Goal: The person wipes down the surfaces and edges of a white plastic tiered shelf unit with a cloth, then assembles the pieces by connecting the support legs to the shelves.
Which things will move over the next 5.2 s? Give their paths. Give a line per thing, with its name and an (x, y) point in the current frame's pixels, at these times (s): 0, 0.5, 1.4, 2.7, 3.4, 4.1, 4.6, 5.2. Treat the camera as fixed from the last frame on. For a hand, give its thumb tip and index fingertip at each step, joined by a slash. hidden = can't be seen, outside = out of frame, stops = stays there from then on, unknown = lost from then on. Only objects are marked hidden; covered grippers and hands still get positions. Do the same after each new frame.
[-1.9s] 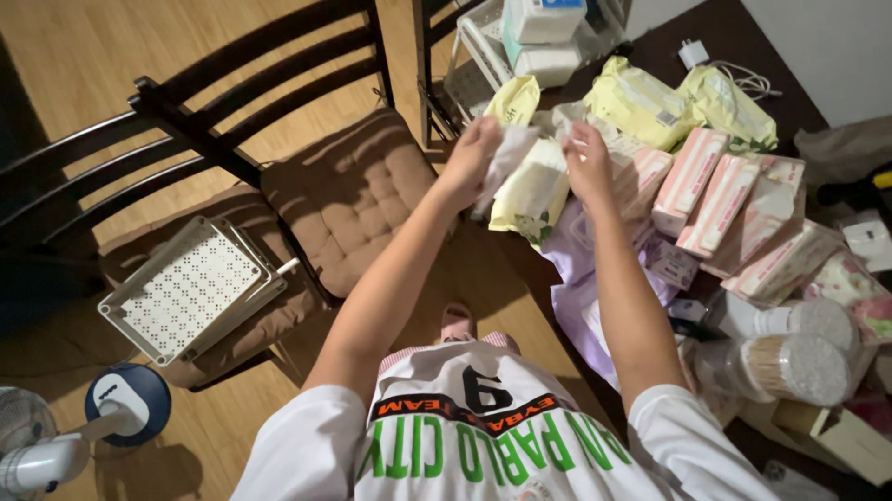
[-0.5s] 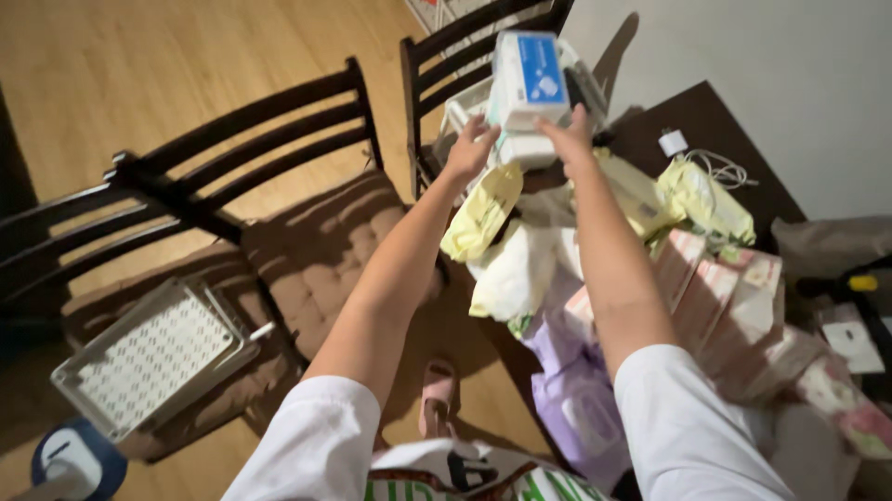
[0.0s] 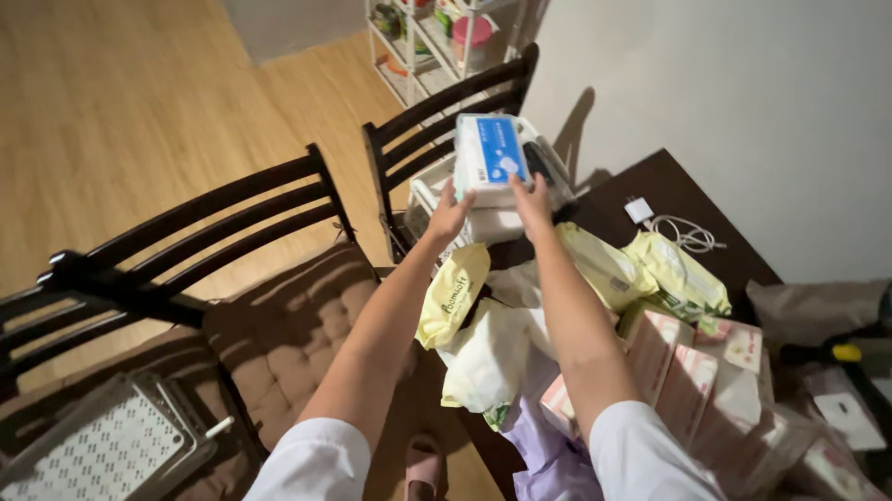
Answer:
clear box with blue label: (491, 156) (586, 183) (623, 267) (640, 265) stops
teal and white tissue pack: (491, 220) (491, 220) (499, 198) (567, 155) (737, 303) (729, 298) stops
small translucent bottle: hidden hidden hidden hidden (534, 228) (522, 220) (514, 214) (509, 226)
left hand: (474, 189)/(451, 176) (540, 202)/(530, 187) (511, 221)/(500, 202) (569, 211)/(523, 176) (712, 313)/(695, 286) (562, 200)/(583, 215) (467, 209)/(463, 212) (470, 220)/(465, 219)
right hand: (511, 175)/(539, 172) (565, 226)/(624, 180) (586, 247)/(610, 225) (575, 203)/(596, 190) (744, 341)/(761, 346) (666, 236)/(677, 228) (502, 231)/(523, 193) (512, 232)/(518, 210)

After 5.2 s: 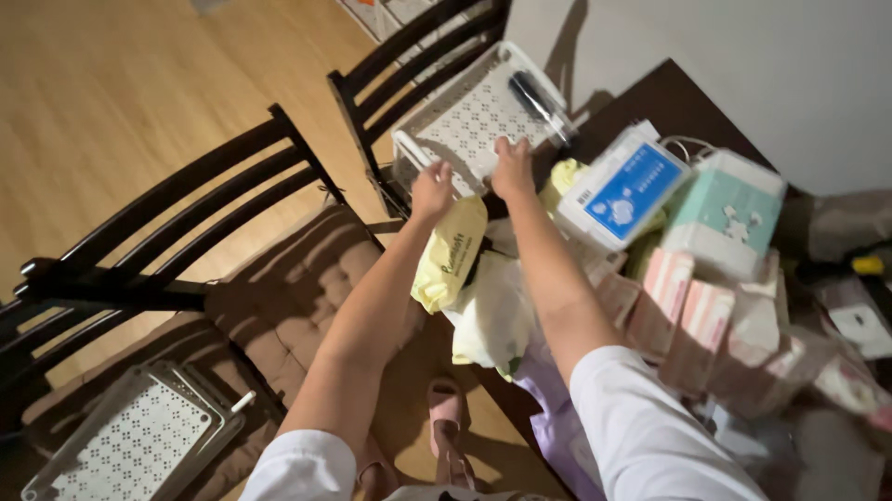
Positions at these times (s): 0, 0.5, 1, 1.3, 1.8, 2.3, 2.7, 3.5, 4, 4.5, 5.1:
small translucent bottle: (491, 164) (485, 151) (746, 162) (761, 208) stops
clear bottle with black cap: (538, 107) (538, 107) (538, 107) (538, 107) (538, 107) (530, 86) (539, 94) (644, 148) (759, 206) (758, 260) (725, 245)
left hand: (447, 165)/(443, 165) (455, 157)/(450, 146) (694, 198)/(718, 153) (706, 235)/(728, 193) (625, 142)/(632, 114) (467, 149)/(459, 127) (458, 159)/(447, 152) (666, 163)/(666, 109) (729, 228)/(742, 192) (695, 240)/(709, 226) (665, 252)/(684, 227)
right hand: (495, 170)/(498, 146) (482, 143)/(506, 122) (778, 158)/(776, 145) (783, 203)/(768, 195) (710, 103)/(728, 91) (512, 120)/(542, 87) (534, 130)/(567, 96) unknown

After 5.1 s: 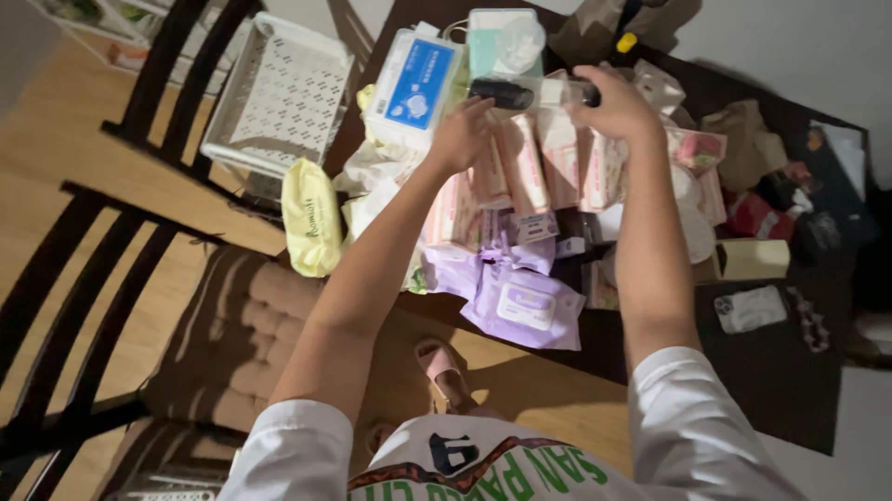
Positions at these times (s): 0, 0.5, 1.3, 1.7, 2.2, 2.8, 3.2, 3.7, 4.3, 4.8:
white perforated shelf tray with handles: (280, 97) (280, 97) (288, 94) (261, 50) (200, 98) (74, 316) (77, 325) (76, 328) (106, 329) (105, 313)
white perforated shelf tray with four legs: hidden hidden (266, 184) (221, 169) (192, 265) (134, 463) (95, 484) outside outside outside
left hand: (486, 125)/(489, 96) (271, 134)/(259, 119) (203, 297)/(201, 294) (195, 297)/(195, 293) (185, 305)/(171, 310) (130, 468)/(125, 466) (85, 499)/(79, 499) outside outside outside
right hand: (568, 108)/(583, 67) (323, 113)/(311, 87) (247, 154)/(254, 149) (231, 64)/(242, 61) unknown

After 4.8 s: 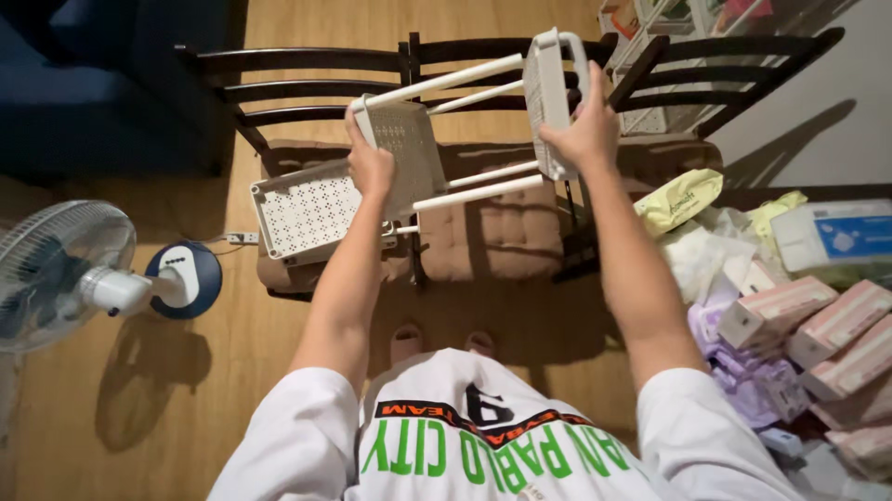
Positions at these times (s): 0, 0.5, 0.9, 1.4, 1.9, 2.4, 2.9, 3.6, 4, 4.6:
white perforated shelf tray with handles: (552, 106) (518, 112) (491, 136) (423, 121) (416, 122) (423, 122) (436, 146) (437, 152) (425, 146) (374, 112)
white perforated shelf tray with four legs: (400, 156) (414, 174) (476, 208) (531, 138) (532, 174) (482, 212) (518, 224) (539, 233) (532, 237) (545, 253)
left hand: (378, 148)/(348, 108) (361, 155)/(353, 143) (360, 123)/(343, 127) (456, 100)/(466, 107) (420, 86)/(428, 99) (457, 117)/(446, 134) (450, 120)/(440, 138) (474, 146)/(448, 117) (456, 133)/(432, 115) (399, 96)/(376, 82)
right hand: (535, 127)/(586, 60) (607, 95)/(618, 94) (584, 126)/(574, 129) (478, 190)/(489, 135) (476, 197)/(482, 187) (505, 127)/(507, 111) (499, 127)/(502, 132) (480, 124)/(490, 139) (467, 131)/(476, 140) (487, 136)/(498, 152)

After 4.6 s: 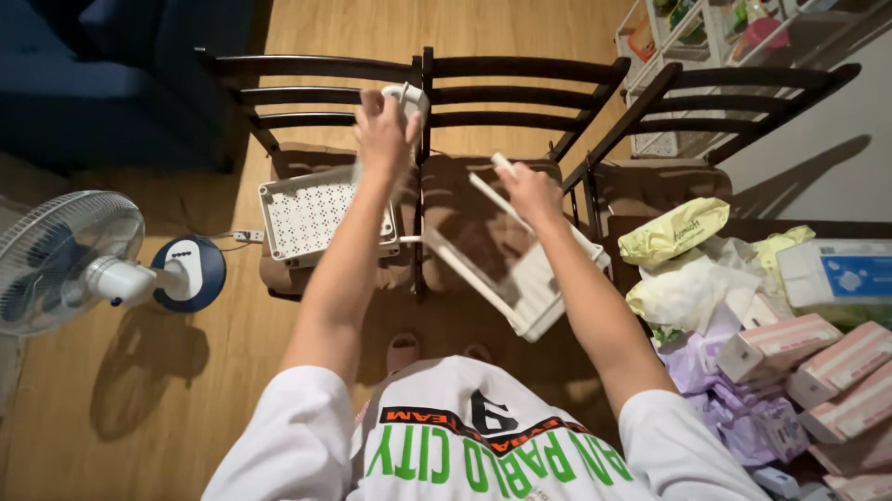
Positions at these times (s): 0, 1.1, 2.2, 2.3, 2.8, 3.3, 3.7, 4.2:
white perforated shelf tray with handles: (393, 128) (387, 169) (491, 144) (490, 144) (489, 138) (509, 150) (516, 147) (520, 199)
white perforated shelf tray with four legs: (555, 285) (475, 219) (473, 308) stops
left hand: (419, 115)/(398, 99) (432, 195)/(431, 174) (475, 214)/(461, 193) (442, 180)/(416, 160) (451, 165)/(461, 169) (464, 166)/(471, 175) (468, 163)/(473, 171) (482, 162)/(484, 145)
right hand: (502, 159)/(511, 175) (530, 178)/(530, 173) (529, 199)/(526, 188) (541, 199)/(533, 187) (483, 219)/(486, 190) (464, 217)/(481, 211) (464, 213)/(476, 211) (504, 149)/(489, 164)

